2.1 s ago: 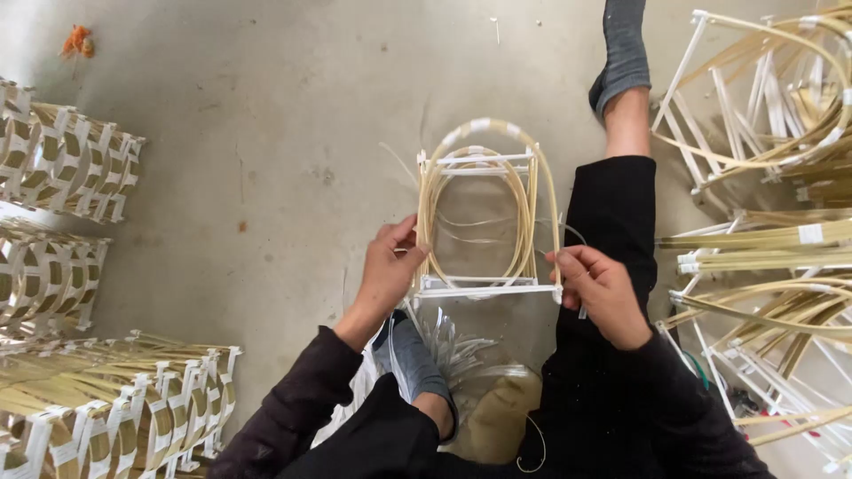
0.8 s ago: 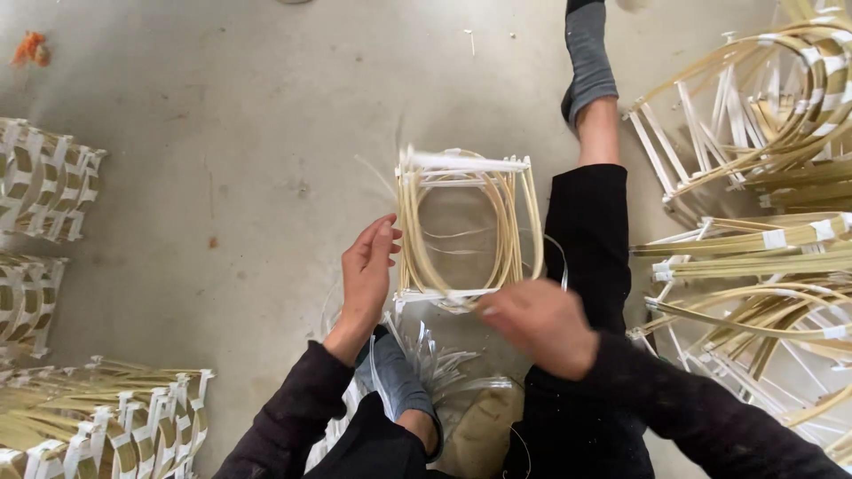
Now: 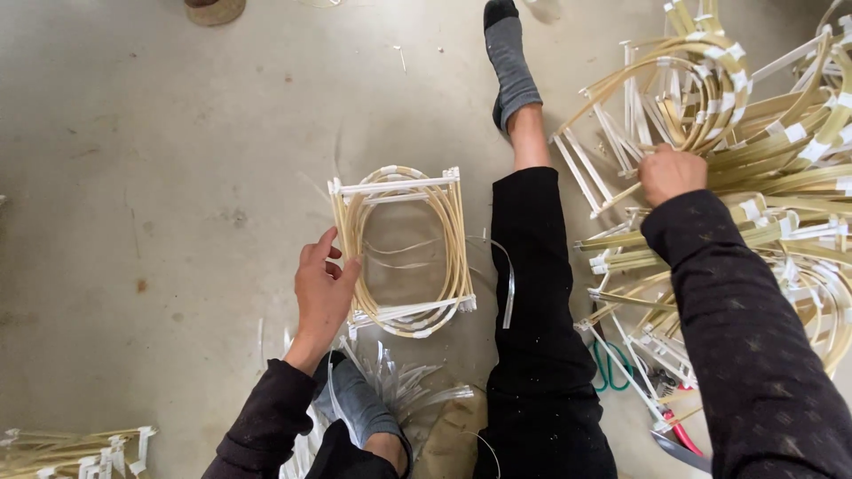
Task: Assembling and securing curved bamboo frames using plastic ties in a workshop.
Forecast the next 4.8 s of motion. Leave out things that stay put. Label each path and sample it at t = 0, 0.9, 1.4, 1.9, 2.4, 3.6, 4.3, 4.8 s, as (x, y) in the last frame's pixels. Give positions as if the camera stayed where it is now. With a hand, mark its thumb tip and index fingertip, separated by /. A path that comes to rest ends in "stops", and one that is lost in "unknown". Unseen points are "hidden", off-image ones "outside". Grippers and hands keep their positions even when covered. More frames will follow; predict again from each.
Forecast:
stack of curved bamboo frames: (401, 253) (401, 253) (401, 253) (401, 253) (401, 253) (401, 253) (416, 246) (412, 241)
bamboo arch with white crossbar: (642, 126) (404, 249) (404, 233) (404, 233) (404, 233) hidden hidden hidden
bamboo arch with white crossbar: hidden (566, 170) (566, 170) (598, 159) (632, 159) (412, 243) stops
bamboo arch with white crossbar: hidden hidden hidden (594, 128) (594, 104) (580, 122) stops
left hand: (358, 261)/(336, 227) (324, 237)/(346, 231) (347, 256)/(334, 239) (353, 266)/(341, 240) (358, 264)/(339, 236) (355, 245)/(338, 218) (332, 237)/(335, 230) (330, 247)/(352, 244)
right hand: (654, 173)/(657, 177) (488, 277)/(482, 266) (565, 208)/(579, 184) (630, 176)/(621, 173) (719, 231)/(716, 219) (493, 229)/(471, 203) (509, 219)/(478, 214) (496, 220)/(456, 224)

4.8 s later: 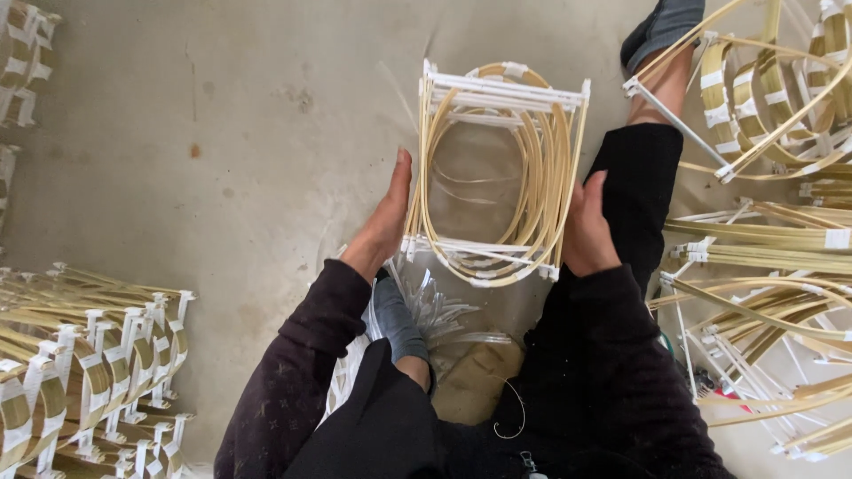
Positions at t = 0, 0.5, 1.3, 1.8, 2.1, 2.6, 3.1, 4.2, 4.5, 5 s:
stack of curved bamboo frames: (495, 176) (497, 171) (476, 172) stops
translucent plastic tie: (465, 198) (465, 198) (465, 198) (465, 198) (465, 198) (465, 198) (408, 120) (345, 167) (343, 151) (367, 186)
left hand: (399, 158)/(416, 160) (411, 166)/(436, 166) (400, 242)/(399, 227) (404, 242)/(403, 227) (403, 242)/(403, 227) (394, 208)/(396, 196) (421, 131)/(420, 132) (349, 167)/(331, 158) (376, 181)/(384, 160) (387, 188)/(392, 188)
right hand: (597, 176)/(542, 168) (551, 187)/(532, 186) (495, 274)/(485, 265) (494, 278)/(482, 264) (500, 288)/(485, 270) (527, 327)/(500, 305) (548, 266)/(524, 248) (443, 175)/(448, 165) (445, 172)/(448, 161) (460, 180)/(467, 174)

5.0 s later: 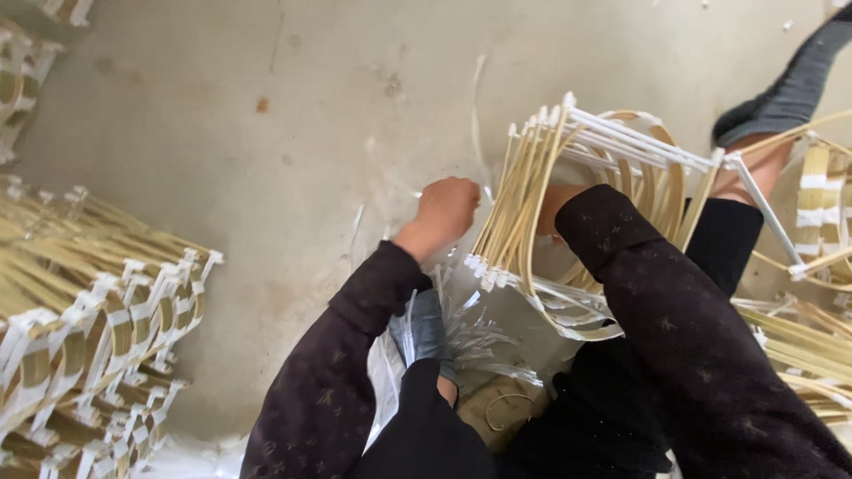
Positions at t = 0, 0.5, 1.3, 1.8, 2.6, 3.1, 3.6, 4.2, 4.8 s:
translucent plastic tie: (459, 200) (539, 197) (552, 219) (570, 221) (589, 233) (540, 232) (528, 215) (558, 208) (543, 209)
left hand: (469, 204)/(473, 205) (476, 193)/(468, 211) (494, 208)/(502, 194) (545, 217)/(558, 211) (544, 251)/(560, 238) (482, 193)/(499, 209) (469, 164)/(477, 178) (560, 218)/(565, 214) (528, 214)/(528, 210)
right hand: (540, 215)/(545, 209) (558, 218)/(557, 208) (572, 246)/(559, 225) (572, 218)/(570, 184) (574, 222)/(556, 227) (588, 198)/(577, 209) (598, 191)/(593, 200) (529, 207)/(525, 196) (547, 218)/(549, 203)

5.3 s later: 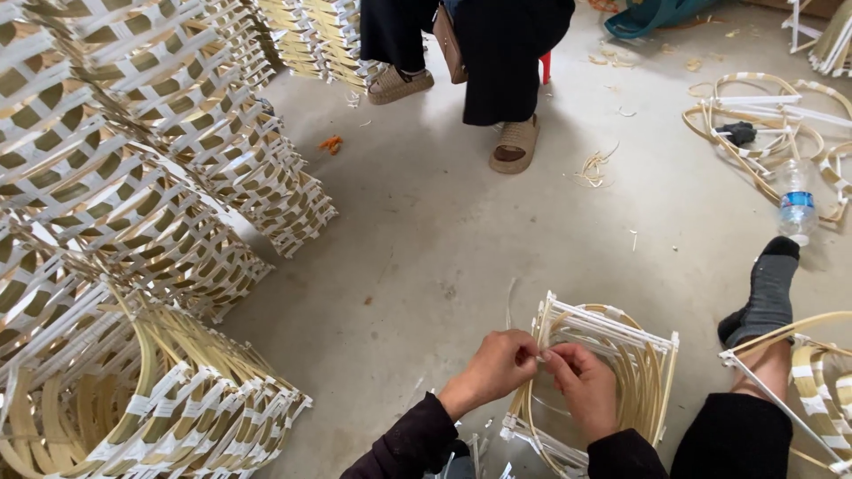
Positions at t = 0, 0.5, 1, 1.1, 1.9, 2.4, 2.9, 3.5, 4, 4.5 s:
stack of curved bamboo frames: (595, 381) (595, 381) (595, 381) (595, 381) (598, 352) (611, 363) stops
translucent plastic tie: (541, 355) (536, 354) (536, 347) (535, 347) (560, 332) (578, 321) stops
translucent plastic tie: (561, 418) (561, 418) (561, 418) (561, 418) (561, 418) (559, 424) (586, 404) (588, 397) (614, 399) (612, 414)
left hand: (533, 361)/(534, 356) (534, 353)/(531, 348) (534, 351)/(529, 344) (531, 352)/(525, 347) (563, 372)/(582, 344) (526, 383)/(533, 372) (501, 376)/(511, 369) (528, 376)/(529, 372) (639, 394)/(633, 392) (636, 418)/(658, 417)
right hand: (549, 358)/(550, 355) (545, 358)/(537, 357) (551, 344)/(538, 350) (546, 353)/(536, 347) (715, 380)/(717, 367) (592, 428)/(587, 429) (688, 427)/(677, 413) (651, 410)/(644, 405) (676, 418)/(681, 405) (661, 390)/(656, 373)

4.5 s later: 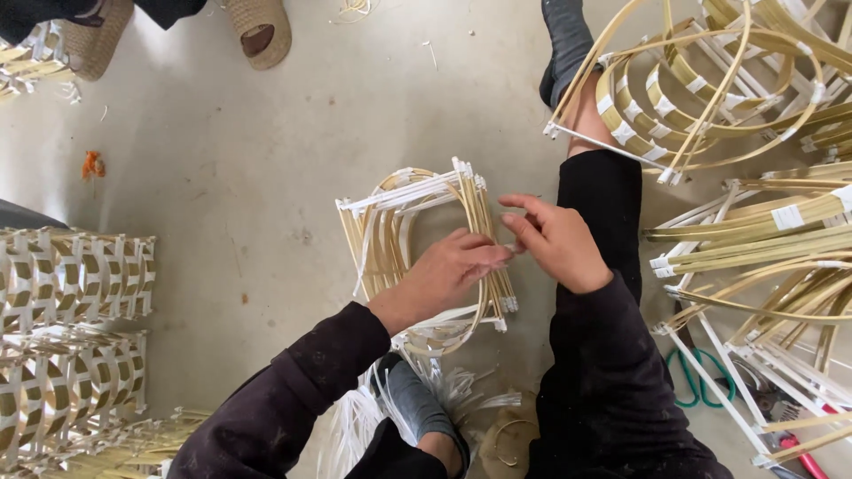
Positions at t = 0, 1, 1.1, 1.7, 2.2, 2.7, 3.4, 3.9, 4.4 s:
translucent plastic tie: (514, 249) (496, 227) (499, 229) (481, 238) (481, 236) (491, 221) (527, 199) (506, 218) (493, 225)
left hand: (496, 267)/(513, 250) (499, 259)/(510, 244) (490, 262)/(501, 244) (449, 244)/(469, 252) (454, 222)/(444, 270) (448, 208)/(447, 253) (519, 208)/(521, 182) (489, 225)/(483, 225) (487, 229)/(483, 225)
right hand: (510, 218)/(504, 201) (494, 234)/(492, 235) (501, 228)/(490, 228) (524, 193)/(510, 201) (533, 174)/(541, 189) (554, 163)/(547, 179) (499, 230)/(492, 224) (506, 227)/(505, 217) (503, 220)/(496, 222)

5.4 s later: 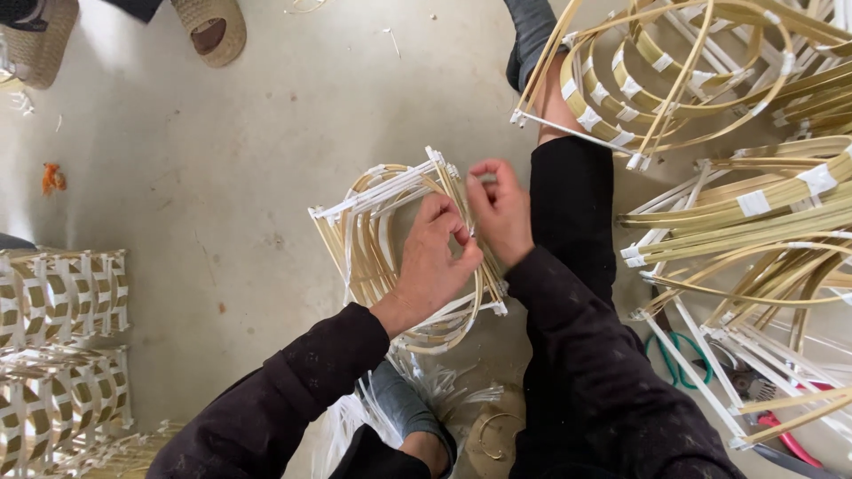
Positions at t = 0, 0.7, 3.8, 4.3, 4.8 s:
translucent plastic tie: (347, 250) (338, 272) hidden hidden hidden
translucent plastic tie: hidden hidden (484, 263) (492, 279) (510, 320)
left hand: (473, 247)/(458, 246) (439, 342)/(448, 309) (117, 272)/(92, 256) unknown
right hand: (470, 178)/(474, 176) (511, 179)/(513, 164) (505, 244)/(508, 244) unknown

